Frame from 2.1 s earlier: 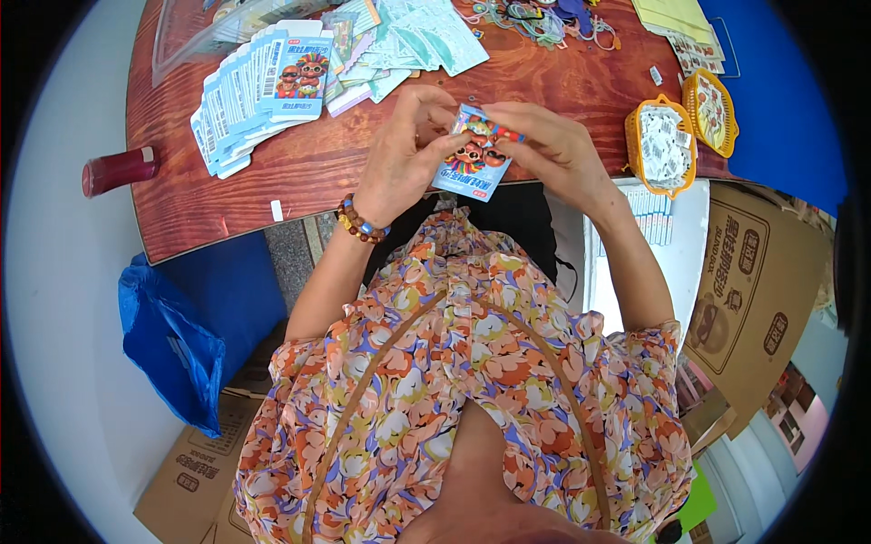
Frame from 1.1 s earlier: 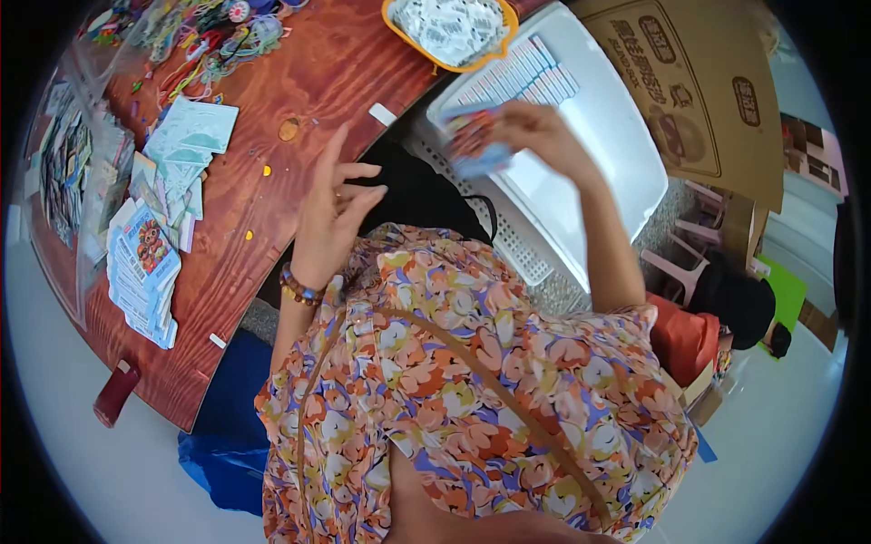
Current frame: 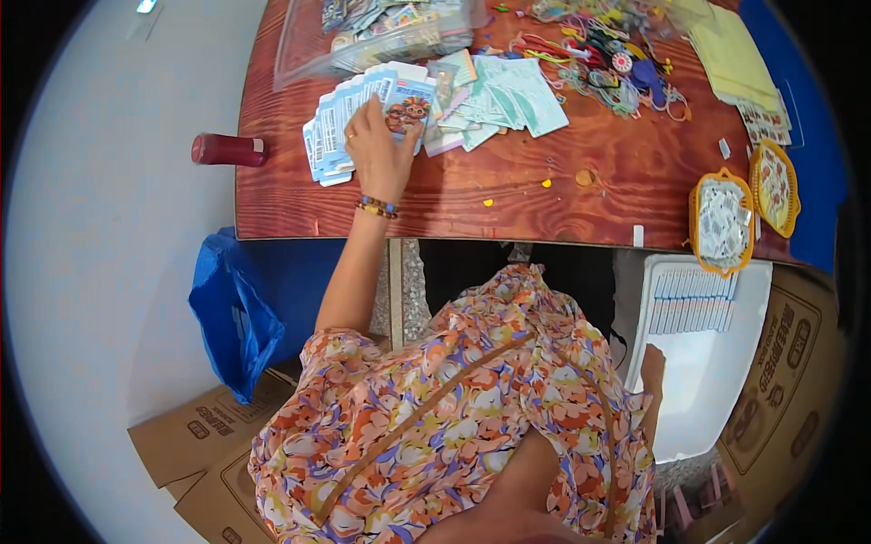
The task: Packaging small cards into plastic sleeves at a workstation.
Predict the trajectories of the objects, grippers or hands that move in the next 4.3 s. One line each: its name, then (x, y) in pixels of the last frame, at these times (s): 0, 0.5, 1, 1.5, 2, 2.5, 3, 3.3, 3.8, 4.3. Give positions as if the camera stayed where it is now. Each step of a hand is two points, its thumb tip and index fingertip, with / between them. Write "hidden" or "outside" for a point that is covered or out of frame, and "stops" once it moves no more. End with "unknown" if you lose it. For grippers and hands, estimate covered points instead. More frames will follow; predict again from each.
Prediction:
blue cartoon card box: (407, 112) (410, 128) (467, 171) (484, 163) (506, 185) (509, 199) (514, 215) (516, 224) stops
left hand: (416, 125)/(386, 98) (397, 135)/(363, 122) (464, 189)/(444, 150) (500, 194)/(461, 139) (495, 182)/(488, 152) (500, 197)/(492, 154) (507, 213)/(504, 168) (510, 218)/(506, 168) (510, 218)/(499, 162) (517, 223)/(522, 162)
right hand: (645, 347)/(647, 343) (638, 240)/(634, 223) (492, 144)/(483, 134) (544, 149)/(548, 128) (539, 161)/(533, 140) (538, 167)/(530, 144) (545, 160)/(536, 149) (548, 179)/(536, 168) (547, 193)/(534, 177) (553, 206)/(539, 188)

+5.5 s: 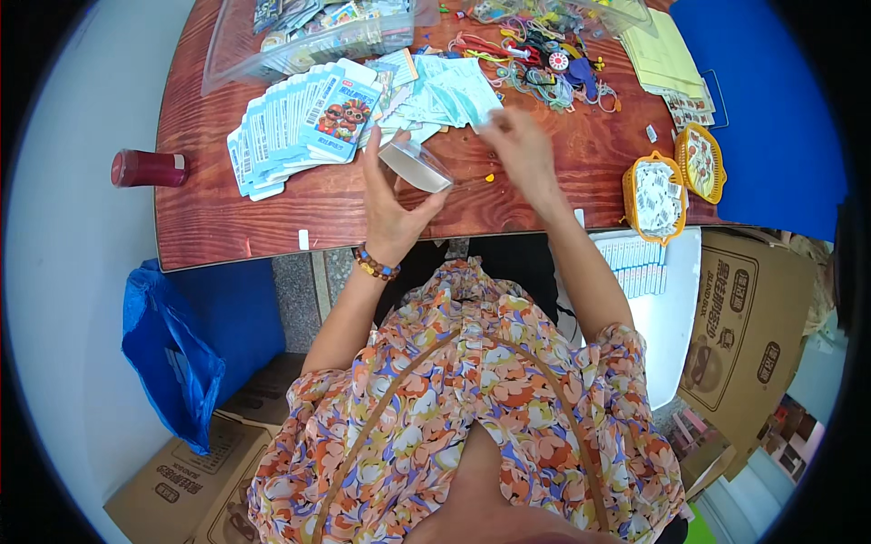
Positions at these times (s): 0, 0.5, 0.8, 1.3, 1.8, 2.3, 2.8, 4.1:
blue cartoon card box: (414, 165) (428, 151) (445, 157) (462, 152) (446, 141) (428, 145) (455, 142) (448, 152)
pale green paper card: (476, 99) (505, 97) (497, 148) hidden hidden hidden hidden hidden
red cord trinket: (479, 45) (479, 45) (479, 45) (479, 45) (479, 45) (488, 42) (482, 128) hidden
left hand: (450, 192)/(390, 130) (440, 179)/(401, 121) (446, 184)/(425, 122) (459, 186)/(439, 123) (451, 172)/(420, 122) (433, 173)/(401, 125) (456, 171)/(427, 120) (448, 180)/(422, 127)
right hand: (477, 129)/(493, 119) (535, 105)/(535, 100) (523, 119)/(521, 113) (492, 131)/(481, 117) (504, 69)/(500, 63) (515, 52)/(519, 50) (509, 124)/(511, 121) (504, 106)/(508, 104)

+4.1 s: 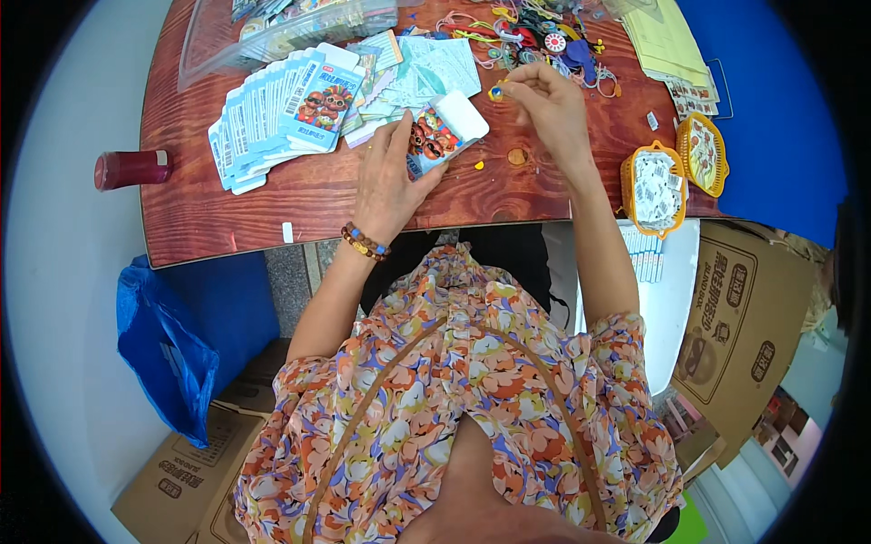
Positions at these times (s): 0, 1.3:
blue cartoon card box: (438, 137) (533, 168)
left hand: (438, 167)/(410, 112) (515, 191)/(526, 133)
right hand: (499, 90)/(503, 87) (656, 177)/(661, 175)

